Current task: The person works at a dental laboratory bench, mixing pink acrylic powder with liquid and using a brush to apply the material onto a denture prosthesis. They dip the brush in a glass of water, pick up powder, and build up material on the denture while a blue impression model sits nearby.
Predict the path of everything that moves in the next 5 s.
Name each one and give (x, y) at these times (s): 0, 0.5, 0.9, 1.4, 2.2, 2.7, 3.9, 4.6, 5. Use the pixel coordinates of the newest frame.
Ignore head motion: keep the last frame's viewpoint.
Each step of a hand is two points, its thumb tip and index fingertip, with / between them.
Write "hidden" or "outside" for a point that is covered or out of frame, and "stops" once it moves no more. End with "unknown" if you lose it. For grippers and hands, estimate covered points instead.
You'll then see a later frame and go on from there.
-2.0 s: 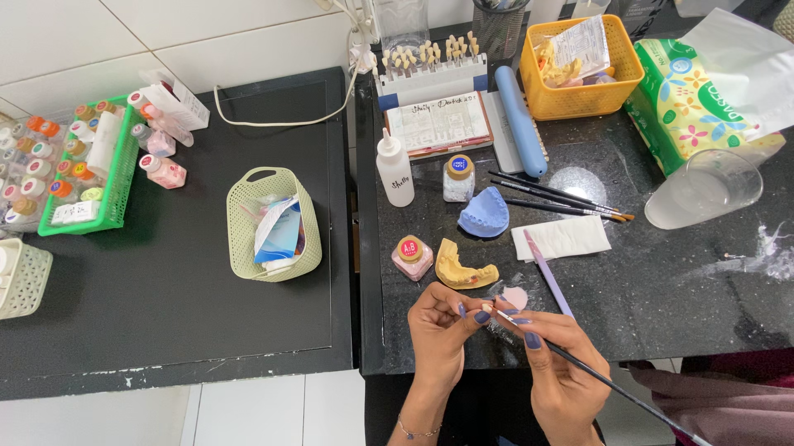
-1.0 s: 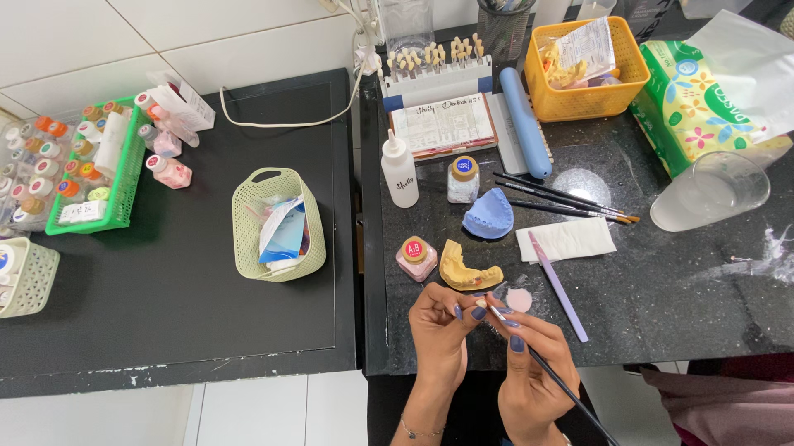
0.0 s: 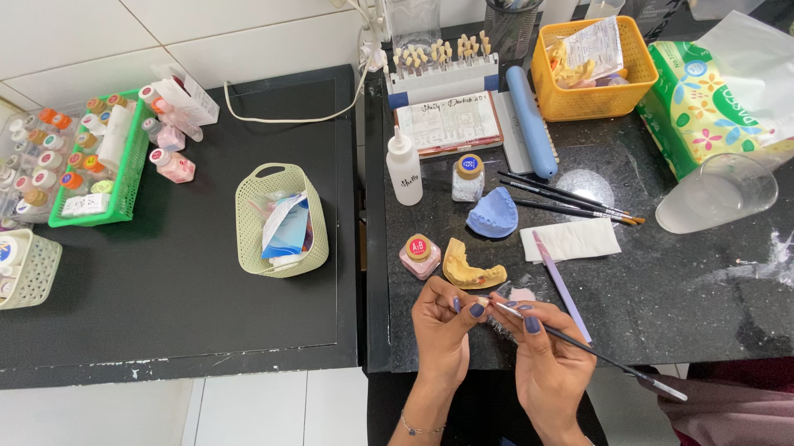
thin black-handled brush: (589, 351) (586, 358) (586, 362) (588, 367) (586, 369) (586, 364) (551, 378) (551, 378) (582, 368)
right hand: (532, 320)/(523, 308) (524, 324)/(517, 314) (524, 327)/(517, 315) (525, 331)/(518, 320) (524, 328)/(517, 317) (527, 325)/(519, 313) (509, 331)/(506, 319) (511, 331)/(509, 320) (532, 322)/(531, 307)

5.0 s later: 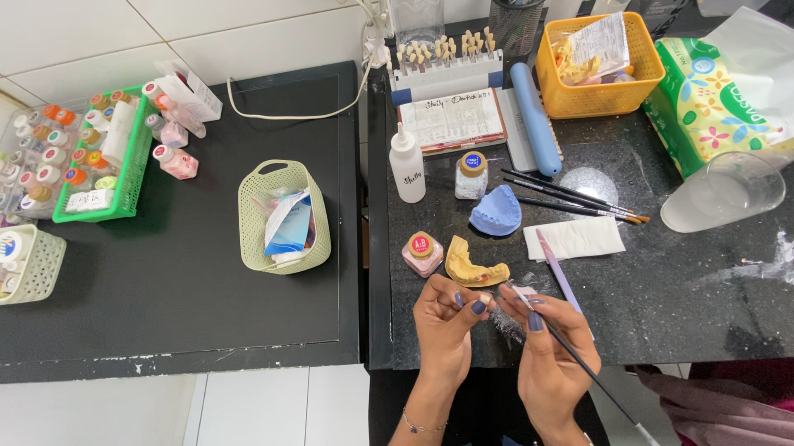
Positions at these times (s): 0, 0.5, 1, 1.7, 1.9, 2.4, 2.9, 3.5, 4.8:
thin black-handled brush: (584, 367) (589, 374) (579, 375) (578, 375) (580, 376) (580, 376) (567, 376) (545, 383) (581, 377)
right hand: (535, 320)/(534, 305) (525, 334)/(527, 320) (523, 333)/(523, 320) (521, 334)/(521, 323) (522, 333)/(523, 324) (523, 334)/(523, 324) (522, 337)/(520, 327) (511, 339)/(516, 333) (529, 339)/(528, 330)

